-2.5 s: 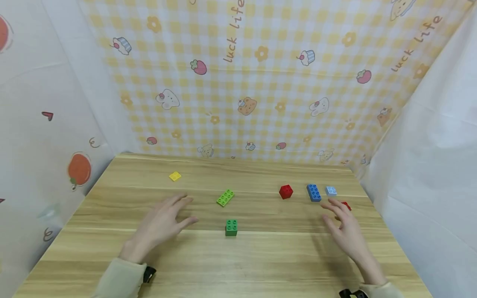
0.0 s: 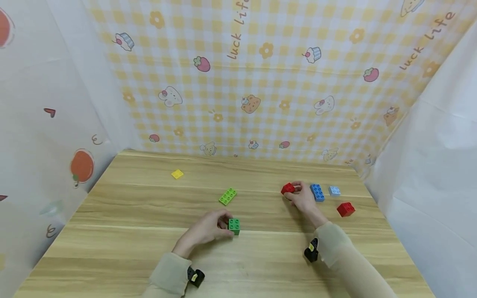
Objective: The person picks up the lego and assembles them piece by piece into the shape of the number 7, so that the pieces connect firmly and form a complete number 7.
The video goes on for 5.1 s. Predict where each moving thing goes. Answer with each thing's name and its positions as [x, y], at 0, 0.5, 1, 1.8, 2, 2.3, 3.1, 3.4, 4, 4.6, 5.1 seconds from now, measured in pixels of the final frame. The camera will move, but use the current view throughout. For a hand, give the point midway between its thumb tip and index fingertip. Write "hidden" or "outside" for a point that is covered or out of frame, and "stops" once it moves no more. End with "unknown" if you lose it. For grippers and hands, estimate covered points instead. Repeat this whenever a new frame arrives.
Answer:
red square lego brick: [288, 190] [283, 188] [276, 187] [256, 200] [251, 204] [245, 208] [236, 218] stops
right hand: [287, 190] [282, 188] [274, 188] [252, 201] [248, 205] [242, 210] [231, 220] [231, 220] [230, 222] stops

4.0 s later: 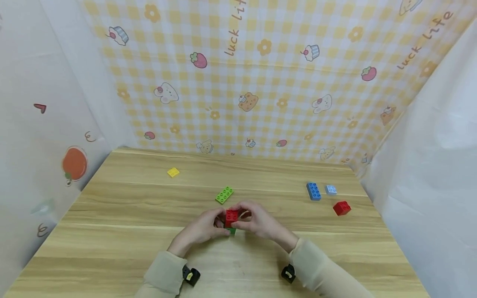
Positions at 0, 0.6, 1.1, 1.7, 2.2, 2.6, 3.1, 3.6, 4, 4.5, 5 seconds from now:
right hand: [227, 221] [227, 223] [227, 225] [225, 222] [246, 214] [268, 209] [297, 197] [334, 188] [355, 190] [342, 200] [339, 212]

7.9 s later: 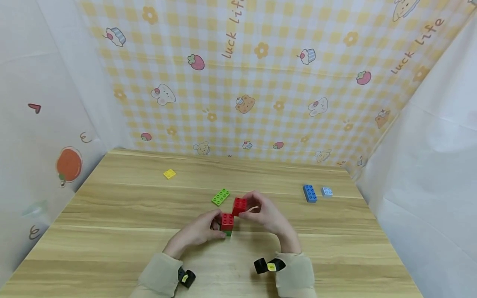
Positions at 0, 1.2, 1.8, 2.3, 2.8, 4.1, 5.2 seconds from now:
red square lego brick: [239, 206] [229, 213] stops
left hand: [222, 232] [222, 231] [222, 231] [223, 230] [223, 231] [224, 232] [217, 199]
right hand: [237, 210] [228, 218] stops

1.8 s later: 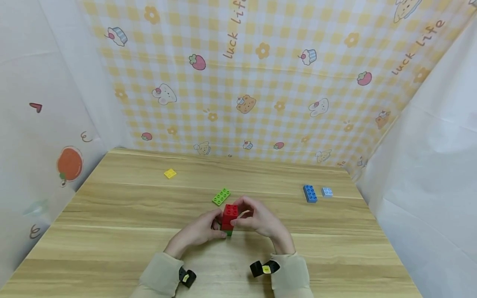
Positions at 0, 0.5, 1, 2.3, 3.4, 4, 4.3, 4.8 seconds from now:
left hand: [223, 231] [224, 230] [224, 230] [225, 232] [218, 199] [220, 200] [217, 198] [213, 197]

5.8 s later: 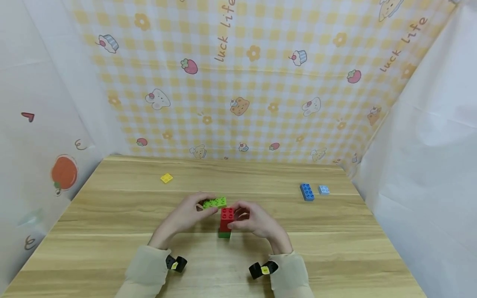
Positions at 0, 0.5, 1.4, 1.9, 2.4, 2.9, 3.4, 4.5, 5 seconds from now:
lime green flat lego plate: [215, 203] [216, 207] [221, 211] stops
left hand: [216, 205] [217, 209] [225, 214] [225, 214] [225, 215] stops

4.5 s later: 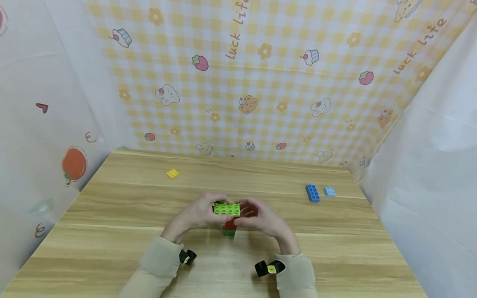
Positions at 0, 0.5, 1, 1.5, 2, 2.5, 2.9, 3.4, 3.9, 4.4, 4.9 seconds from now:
small yellow lego plate: [173, 174] [173, 174] [173, 174] [173, 174] [173, 174] [174, 173] [174, 173] [178, 179] [197, 193] [206, 207] [208, 208]
left hand: [230, 216] [230, 216] [230, 215] [215, 199] [169, 176] [172, 173] [172, 176] [178, 181] [200, 195] [211, 211] [212, 212]

